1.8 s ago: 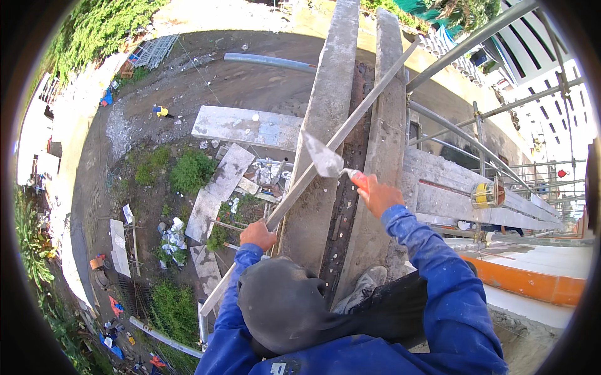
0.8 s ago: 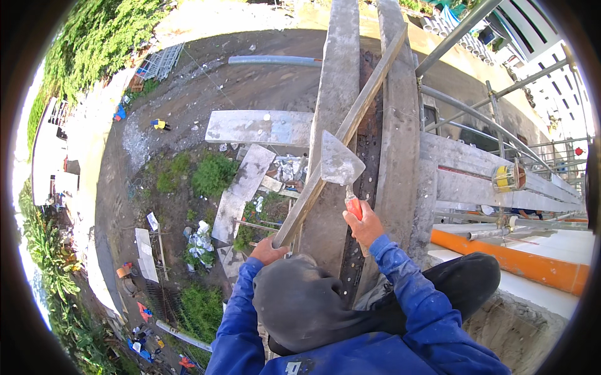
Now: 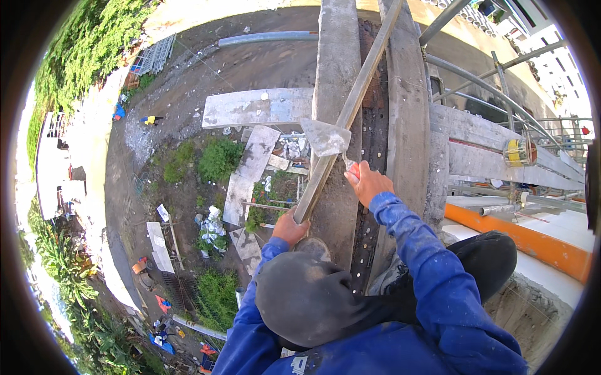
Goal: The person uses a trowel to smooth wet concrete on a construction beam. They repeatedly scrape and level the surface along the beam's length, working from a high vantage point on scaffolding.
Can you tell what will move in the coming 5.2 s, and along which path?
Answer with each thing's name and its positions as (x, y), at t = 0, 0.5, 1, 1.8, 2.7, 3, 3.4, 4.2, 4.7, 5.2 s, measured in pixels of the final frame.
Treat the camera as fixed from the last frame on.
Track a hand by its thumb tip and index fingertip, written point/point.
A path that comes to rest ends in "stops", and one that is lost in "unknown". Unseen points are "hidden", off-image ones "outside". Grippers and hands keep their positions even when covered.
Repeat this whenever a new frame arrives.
pointed trowel with orange handle: (336, 145) (352, 113) (367, 84) (329, 174) (349, 113) (313, 186) (307, 173) (313, 194) (318, 191) (362, 124)
long wooden straightedge board: (326, 164) (334, 145) (338, 126) (328, 129) (323, 148) (316, 145) (318, 142) (307, 154) (308, 160) (314, 190)
left hand: (306, 224)/(296, 209) (307, 224)/(298, 208) (303, 228)/(295, 215) (294, 203)/(288, 206) (297, 222)/(284, 211) (284, 243)/(271, 231) (267, 265)/(260, 251) (258, 281)/(264, 280) (264, 282)/(270, 279) (285, 261)/(289, 256)
right hand: (346, 179)/(362, 177) (360, 147)/(376, 149) (372, 112)/(384, 120) (335, 214)/(348, 201) (359, 151)/(374, 149) (345, 197)/(360, 186) (347, 180)/(361, 171) (347, 204)/(361, 191) (353, 189)/(368, 175) (339, 167)/(348, 162)

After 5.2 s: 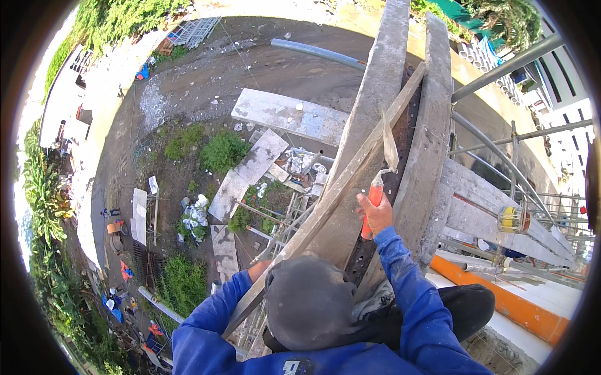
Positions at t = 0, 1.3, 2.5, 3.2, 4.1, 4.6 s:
pointed trowel with orange handle: (391, 160) (351, 207) (339, 213) (343, 205) (344, 200) (352, 180)
long wooden straightedge board: (324, 208) (308, 196) (308, 199) (307, 200) (307, 203) (313, 196)
left hand: (277, 266)/(282, 263) (294, 222)/(292, 203) (295, 223)/(293, 206) (295, 224)/(293, 206) (279, 242)/(279, 221) (277, 245)/(277, 223)
right hand: (360, 192)/(367, 190) (353, 248)/(367, 238) (342, 253)/(356, 244) (347, 245)/(360, 234) (353, 237)/(366, 229) (358, 219)/(372, 213)

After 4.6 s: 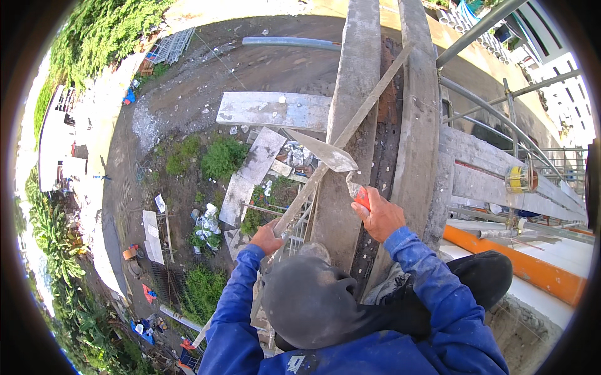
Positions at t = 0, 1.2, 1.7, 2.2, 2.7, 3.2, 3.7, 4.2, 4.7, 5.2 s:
pointed trowel with orange handle: (345, 164) (359, 159) (363, 151) (371, 145) (367, 148) (364, 140) (361, 139) (350, 177) (392, 111) (395, 103)
long wooden straightedge board: (310, 187) (316, 176) (317, 176) (319, 172) (318, 173) (317, 172) (316, 172) (308, 194) (321, 179) (325, 175)
right hand: (356, 203)/(371, 195) (360, 197)/(375, 193) (363, 189)/(379, 185) (368, 183)/(382, 178) (367, 184)/(382, 180) (371, 175)/(386, 174) (372, 175)/(386, 173) (370, 207)/(382, 198) (394, 150)/(409, 147) (394, 144)/(408, 143)

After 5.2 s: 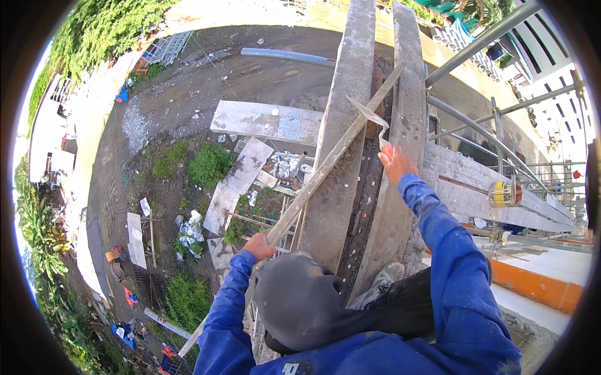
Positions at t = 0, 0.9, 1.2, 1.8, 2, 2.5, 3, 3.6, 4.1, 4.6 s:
pointed trowel with orange handle: (379, 121) (396, 121) (374, 153) (340, 186) (314, 216) (348, 164) (333, 183) (328, 191) (343, 185) (343, 191)
long wooden straightedge board: (310, 187) (310, 214) (302, 227) (306, 209) (317, 191) (309, 196) (304, 202) (300, 209) (306, 202) (307, 206)
left hand: (274, 250)/(273, 235) (300, 236)/(292, 230) (299, 251)/(290, 234) (305, 229)/(299, 219) (296, 238)/(288, 230) (282, 252)/(277, 245) (277, 258)/(271, 249) stops
right hand: (377, 160)/(391, 159) (393, 155)/(406, 154) (371, 183)/(383, 180) (352, 221)/(366, 213) (335, 248)/(349, 238) (362, 202)/(377, 195) (351, 212)/(365, 209) (350, 223)/(364, 217) (350, 223)/(364, 220) (348, 227)/(363, 224)

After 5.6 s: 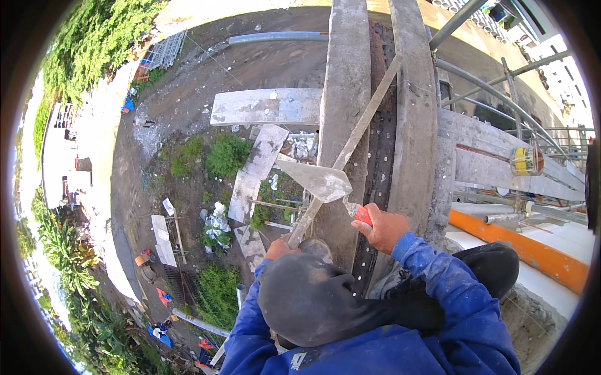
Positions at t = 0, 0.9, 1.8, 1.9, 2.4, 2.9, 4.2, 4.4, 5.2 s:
pointed trowel with orange handle: (335, 187) (346, 167) (345, 171) (341, 169) (313, 198) (341, 173) (376, 108) (378, 97) (375, 116)
long wooden straightedge board: (313, 208) (323, 189) (322, 194) (321, 193) (329, 179) (322, 194) (297, 226) (298, 237) (315, 205)
left hand: (299, 252)/(294, 235) (300, 243)/(294, 227) (301, 244)/(294, 227) (301, 243)/(295, 225) (301, 242)/(294, 225) (303, 241)/(297, 225) (298, 249)/(290, 244) (298, 255)/(291, 239) (312, 228)/(305, 208)
right hand: (359, 219)/(375, 213) (364, 217)/(378, 204) (362, 218)/(377, 208) (362, 216)/(377, 206) (350, 234)/(362, 217) (361, 219)/(375, 207) (380, 152)/(386, 151) (385, 141)/(385, 142) (374, 175)/(385, 159)

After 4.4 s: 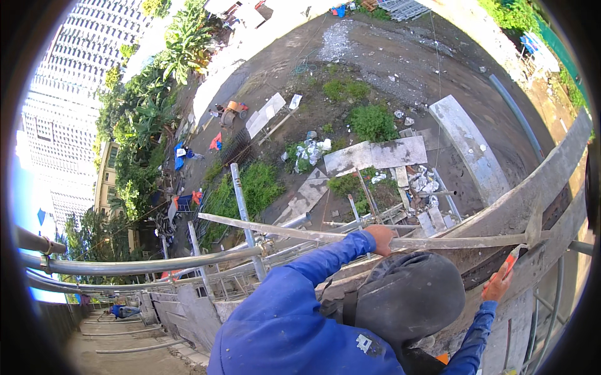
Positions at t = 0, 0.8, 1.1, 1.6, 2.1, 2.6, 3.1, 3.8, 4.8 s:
pointed trowel with orange handle: (532, 236) (528, 247) (458, 258) (464, 253) (444, 247) (478, 254) (509, 281) (496, 292) (493, 291)
long wooden straightedge board: (399, 244) (432, 241) (431, 239) (428, 236) (453, 233) (435, 232) (469, 218) (471, 205) (472, 212)
left hand: (386, 253)/(392, 239) (414, 251)/(423, 234) (417, 247)/(424, 231) (416, 245)/(418, 235) (413, 243)/(422, 233) (415, 242)/(411, 230) (411, 232)/(411, 224) (404, 222)/(405, 215) (408, 230)/(410, 223)
right hand: (507, 263)/(503, 263) (495, 274)/(504, 273) (439, 295)/(451, 296) (439, 290)/(452, 291) (435, 287)/(447, 286) (454, 285)/(460, 289) (486, 277)/(482, 287) (473, 286)/(471, 294) (463, 302)/(468, 309)

